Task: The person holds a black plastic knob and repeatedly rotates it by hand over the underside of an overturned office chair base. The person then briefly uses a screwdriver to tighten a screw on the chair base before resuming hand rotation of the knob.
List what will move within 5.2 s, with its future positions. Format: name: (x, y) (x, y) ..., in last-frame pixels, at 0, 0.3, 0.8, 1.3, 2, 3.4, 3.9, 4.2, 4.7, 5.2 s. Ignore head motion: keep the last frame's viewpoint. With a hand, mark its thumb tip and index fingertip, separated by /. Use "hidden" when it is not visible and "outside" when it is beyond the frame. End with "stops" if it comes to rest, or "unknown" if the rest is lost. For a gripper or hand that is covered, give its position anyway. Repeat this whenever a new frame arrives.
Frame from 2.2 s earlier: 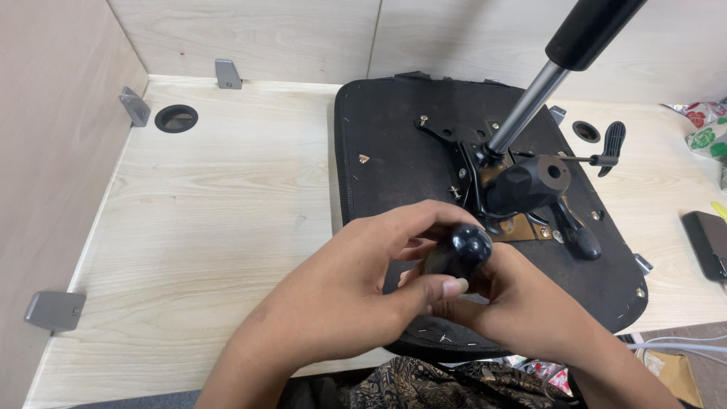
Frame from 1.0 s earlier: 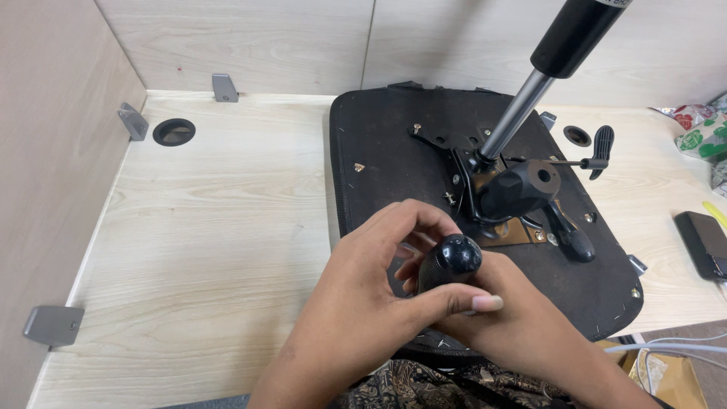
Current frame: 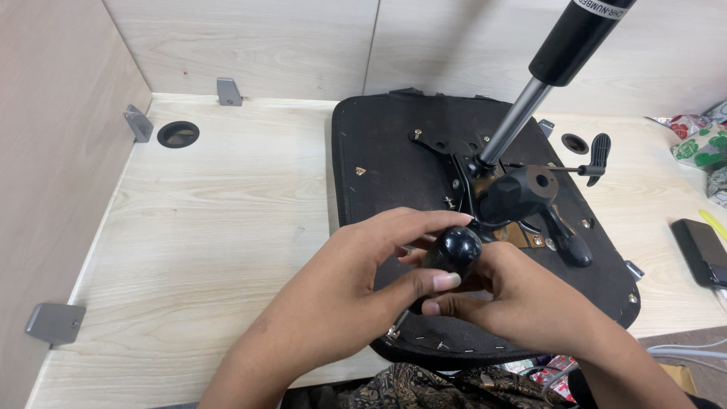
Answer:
black-handled screwdriver: (448, 259) (436, 252) (435, 253) (455, 251) (453, 248) (478, 222) (486, 217) (493, 191) (458, 167) (432, 158)
metal screw: (392, 334) (392, 333) (398, 334) (396, 338) (397, 333) hidden hidden hidden (398, 236) (398, 236)
left hand: (449, 283)/(464, 225) (468, 283)/(443, 238) (463, 287)/(439, 234) (466, 272)/(463, 230) (474, 265)/(462, 214) (435, 302)/(403, 290) (436, 278)/(426, 276) (440, 285)/(420, 279) (352, 231)/(350, 224) (336, 228)/(335, 217)
right hand: (435, 304)/(411, 264) (412, 301)/(411, 279) (424, 314)/(409, 260) (429, 298)/(410, 256) (427, 290)/(423, 254) (459, 241)/(467, 211) (462, 239)/(471, 212) (473, 210)/(482, 188) (440, 183)/(453, 161) (414, 171)/(428, 149)

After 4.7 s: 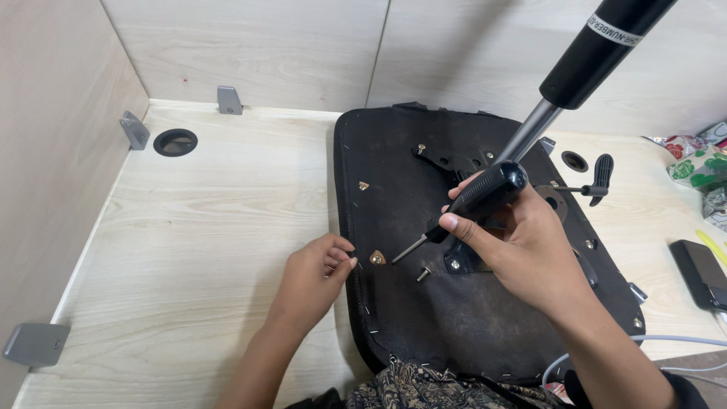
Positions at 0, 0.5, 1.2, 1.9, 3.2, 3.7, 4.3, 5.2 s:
black-handled screwdriver: (466, 206) (439, 193) (422, 200) (428, 206) (424, 198) (422, 195) (426, 188) (406, 189)
left hand: (353, 260)/(351, 253) (336, 256)/(335, 245) (340, 256)/(340, 246) (385, 276)/(371, 258) (414, 215)/(414, 178) (436, 195)/(428, 164) (436, 194)/(426, 177) (428, 233)/(411, 161)
right hand: (448, 222)/(460, 198) (420, 206)/(433, 183) (403, 216)/(417, 196) (408, 222)/(423, 202) (410, 230)/(410, 200) (423, 225)/(413, 200) (418, 213)/(425, 144) (417, 191)/(414, 154)

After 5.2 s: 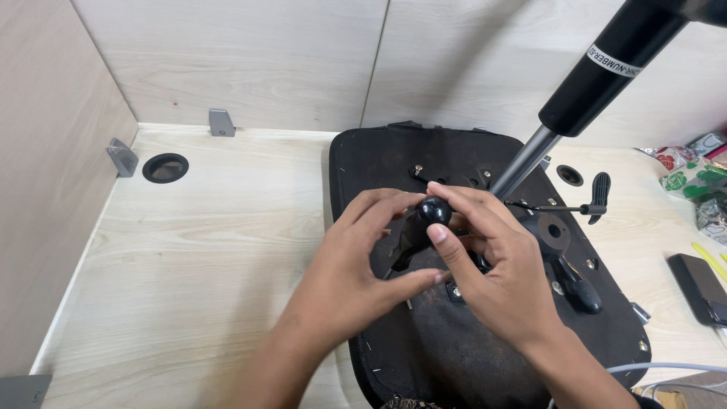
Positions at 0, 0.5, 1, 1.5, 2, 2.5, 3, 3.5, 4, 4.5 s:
black-handled screwdriver: (418, 228) (420, 229) (420, 241) (417, 245) (419, 245) (419, 246) (423, 243) (420, 261) (419, 260) (427, 244)
left hand: (442, 278)/(423, 198) (439, 242)/(423, 196) (446, 281)/(418, 216) (433, 265)/(413, 207) (443, 258)/(409, 223) (442, 282)/(415, 218) (424, 271)/(416, 229) (436, 279)/(420, 236) (442, 289)/(426, 243) (427, 267)/(413, 237)
right hand: (431, 232)/(426, 190) (427, 240)/(435, 190) (445, 245)/(431, 213) (435, 255)/(421, 221) (430, 265)/(427, 211) (430, 261)/(418, 234) (449, 270)/(412, 245) (418, 270)/(410, 238) (427, 280)/(416, 241) (429, 268)/(428, 218)

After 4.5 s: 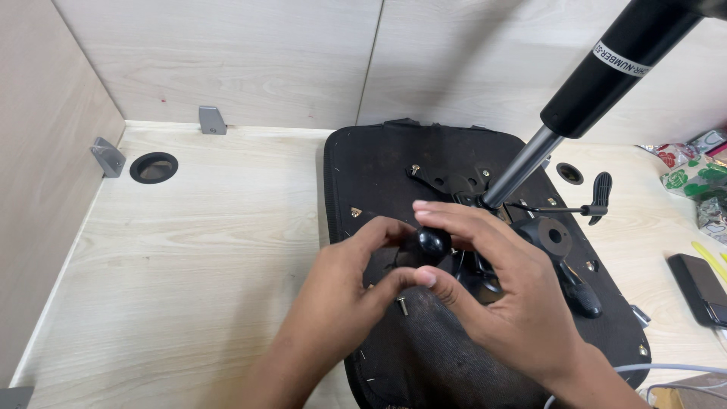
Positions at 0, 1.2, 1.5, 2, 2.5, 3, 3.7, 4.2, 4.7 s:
black-handled screwdriver: (420, 250) (403, 267) (406, 273) (411, 259) (415, 258) (418, 270) (410, 271) (403, 271) (415, 270)
left hand: (421, 273)/(407, 241) (412, 303)/(405, 272) (421, 302)/(413, 259) (413, 278)/(400, 240) (426, 272)/(410, 235) (454, 318)/(427, 252) (441, 307)/(421, 254) (420, 293)/(394, 260) (426, 294)/(413, 250)
right hand: (423, 277)/(421, 224) (424, 288)/(391, 247) (422, 292)/(395, 258) (440, 276)/(404, 232) (424, 286)/(412, 237) (419, 297)/(414, 246) (435, 284)/(411, 254) (433, 292)/(395, 251) (406, 301)/(412, 252)

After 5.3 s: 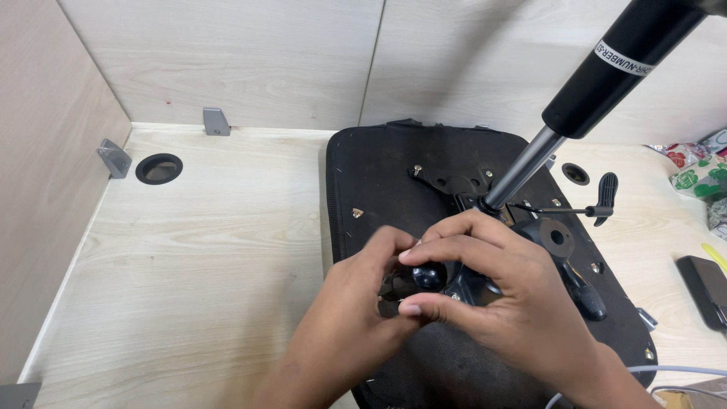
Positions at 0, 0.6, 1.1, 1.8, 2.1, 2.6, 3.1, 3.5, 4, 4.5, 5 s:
black-handled screwdriver: (417, 278) (413, 266) (412, 273) (409, 267) (409, 266) (422, 263) (421, 279) (407, 263) (413, 267) stops
left hand: (435, 308)/(414, 269) (424, 296)/(418, 247) (434, 291)/(413, 252) (422, 295)/(411, 242) (421, 293)/(408, 225) (437, 287)/(419, 258) (442, 303)/(421, 258) (420, 286)/(402, 235) (422, 297)/(413, 247) (430, 294)/(415, 236) (446, 322)/(428, 252)
right hand: (407, 310)/(405, 258) (420, 291)/(411, 246) (427, 286)/(407, 256) (437, 284)/(408, 243) (428, 299)/(411, 242) (422, 287)/(415, 245) (423, 306)/(409, 262) (430, 288)/(402, 247) (427, 303)/(411, 249) (416, 297)/(408, 248) (419, 298)/(409, 252)

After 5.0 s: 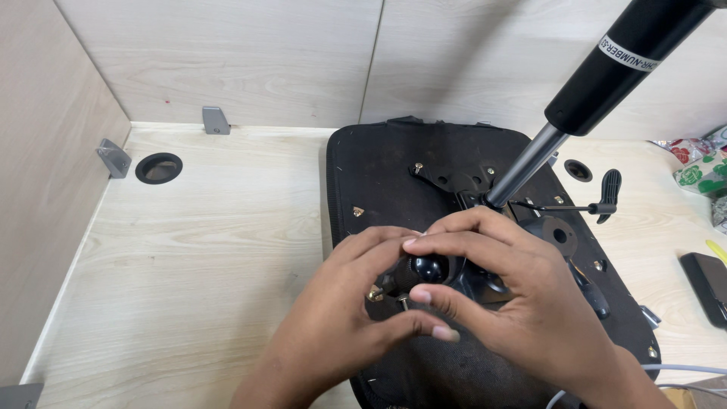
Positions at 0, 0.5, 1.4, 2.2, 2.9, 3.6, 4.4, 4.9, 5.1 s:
left hand: (447, 324)/(428, 252) (419, 289)/(410, 253) (430, 314)/(418, 265) (441, 302)/(418, 244) (442, 297)/(414, 247) (429, 300)/(425, 250) (420, 293)/(405, 241) (421, 298)/(412, 250) (426, 284)/(409, 240)
right hand: (418, 300)/(409, 252) (432, 297)/(410, 249) (414, 304)/(419, 256) (422, 285)/(417, 245) (416, 290)/(414, 246) (408, 291)/(428, 245) (420, 300)/(408, 250) (411, 297)/(410, 249) (422, 294)/(408, 244)

